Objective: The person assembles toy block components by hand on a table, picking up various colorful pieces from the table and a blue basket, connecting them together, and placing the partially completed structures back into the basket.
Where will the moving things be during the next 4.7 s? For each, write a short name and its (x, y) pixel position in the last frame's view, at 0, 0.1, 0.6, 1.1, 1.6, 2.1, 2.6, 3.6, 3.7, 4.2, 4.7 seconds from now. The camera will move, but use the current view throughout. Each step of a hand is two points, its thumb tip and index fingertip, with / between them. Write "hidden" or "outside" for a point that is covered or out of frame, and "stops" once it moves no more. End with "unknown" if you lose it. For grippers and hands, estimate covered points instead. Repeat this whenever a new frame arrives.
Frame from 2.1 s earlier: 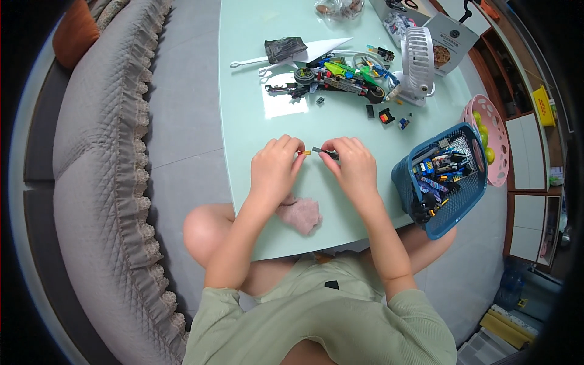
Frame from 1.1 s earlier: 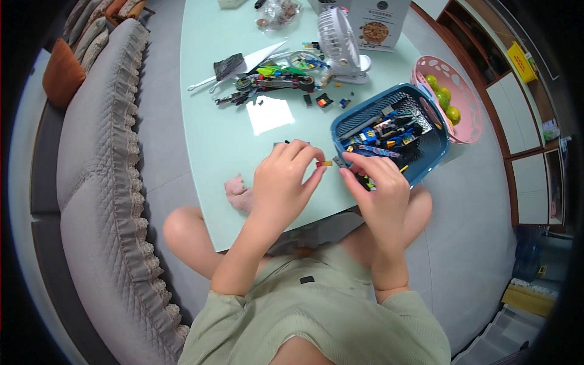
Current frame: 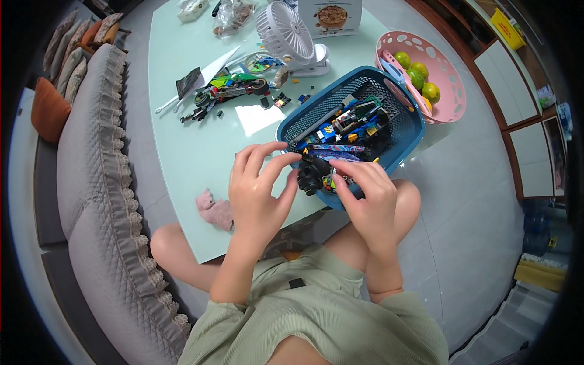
small light gray square plate: (238, 157) (238, 157) (238, 157) (238, 157) (238, 157) (237, 157) (223, 167) (341, 180) hidden hidden hidden
dark gray block: (264, 153) (264, 153) (264, 153) (264, 153) (267, 153) (269, 154) (244, 177) (364, 170) hidden hidden hidden
left hand: (290, 175)/(295, 162) (276, 179)/(281, 166) (239, 186)/(236, 176) (237, 174)/(234, 161) (242, 164)/(241, 151) (243, 164)/(241, 157) (234, 174)/(229, 167) (333, 189)/(335, 172) (335, 187)/(336, 167) (280, 179)/(278, 159) (237, 182)/(234, 169)
right hand: (336, 177)/(337, 162) (328, 180)/(327, 166) (290, 187)/(285, 174) (250, 198)/(243, 183) (269, 164)/(264, 147) (270, 162)/(268, 146) (251, 182)/(245, 167) (361, 178)/(368, 155) (361, 178)/(366, 155) (330, 196)/(327, 178) (273, 220)/(260, 204)

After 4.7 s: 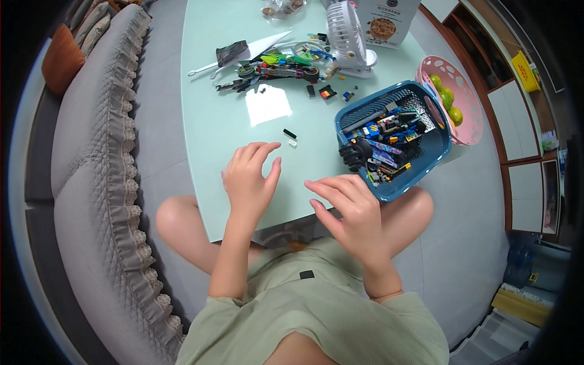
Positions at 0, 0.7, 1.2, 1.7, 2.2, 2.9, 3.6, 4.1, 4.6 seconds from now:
short black bar piece: (289, 133) (289, 133) (289, 134) (275, 146) (374, 155) hidden hidden hidden hidden
small white block: (292, 143) (292, 143) (291, 144) (283, 167) (384, 164) hidden hidden hidden hidden
left hand: (275, 160)/(276, 146) (278, 143)/(283, 132) (282, 143)/(283, 136) (266, 152)/(266, 149) (349, 157)/(351, 148) (277, 140)/(275, 119) (217, 125)/(217, 112) (228, 111)/(229, 96) (250, 85)/(246, 68)
right hand: (317, 202)/(310, 184) (298, 164)/(298, 153) (297, 152)/(300, 147) (291, 175)/(292, 170) (380, 175)/(385, 168) (331, 176)/(332, 162) (261, 148)/(260, 133) (269, 124)/(273, 110) (304, 94)/(327, 71)

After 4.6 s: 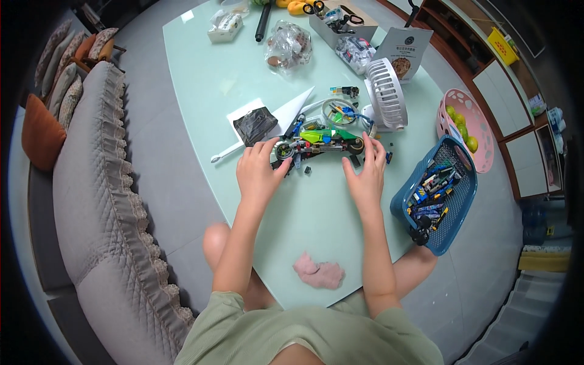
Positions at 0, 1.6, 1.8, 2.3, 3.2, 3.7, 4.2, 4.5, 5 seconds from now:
green toy block motorcycle: (319, 142) (347, 188) (408, 181) (442, 182) (435, 198) stops
left hand: (286, 160)/(276, 141) (290, 205)/(275, 178) (355, 203)/(359, 175) (407, 206)/(418, 181) (395, 210)/(398, 194) (335, 219)/(334, 206) (279, 189)/(277, 173) (272, 176)/(274, 159) (277, 174)/(273, 161)
right hand: (345, 161)/(365, 133) (388, 208)/(409, 175) (435, 195)/(449, 170) (460, 192)/(468, 175) (446, 209)/(453, 195) (393, 225)/(393, 218) (329, 202)/(323, 194) (322, 180)/(318, 170) (324, 159)/(319, 148)

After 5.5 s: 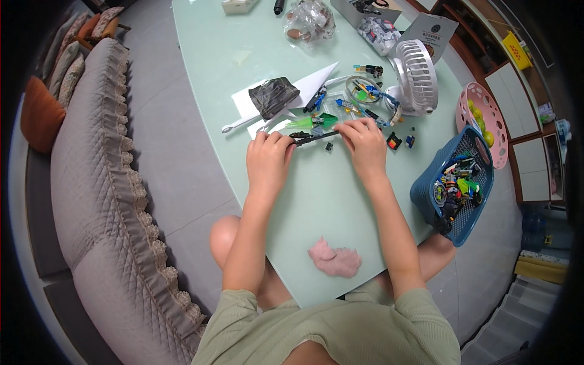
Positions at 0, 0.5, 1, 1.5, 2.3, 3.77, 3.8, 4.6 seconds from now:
long black and purple block assembly: (313, 138) (329, 169) (409, 211) (477, 214) (481, 211) (380, 274) stops
blue plastic basket: (454, 185) (454, 185) (454, 185) (454, 185) (454, 185) (400, 218) (397, 219) (370, 233)
left hand: (292, 148)/(290, 144) (295, 173)/(292, 170) (360, 206)/(360, 202) (444, 220)/(447, 216) (452, 227)/(454, 217) (348, 249)/(340, 250) (344, 250)/(336, 251) (288, 151)/(290, 139)
right hand: (342, 137)/(338, 128) (356, 167)/(352, 160) (426, 202)/(426, 193) (477, 198)/(477, 193) (477, 191)/(476, 184) (450, 201)/(454, 186) (448, 201)/(451, 187) (408, 142)/(400, 140)

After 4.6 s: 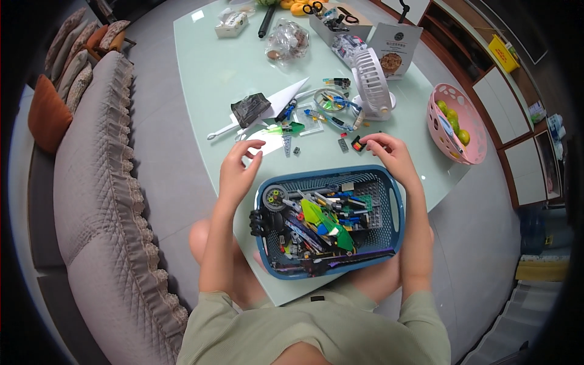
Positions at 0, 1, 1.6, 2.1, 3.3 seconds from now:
small green block assembly: (287, 129) (289, 131) (281, 132) (290, 159) hidden
slim blue and gray block assembly: (326, 119) (319, 115) (320, 125) (346, 159) hidden
left hand: (259, 155)/(261, 144) (273, 144)/(276, 134) (264, 145)/(266, 136) (265, 165)/(267, 156) (292, 188)/(293, 182)
right hand: (370, 142)/(364, 141) (319, 123)/(321, 115) (320, 131)/(320, 124) (349, 170)/(348, 155) (366, 198)/(364, 186)

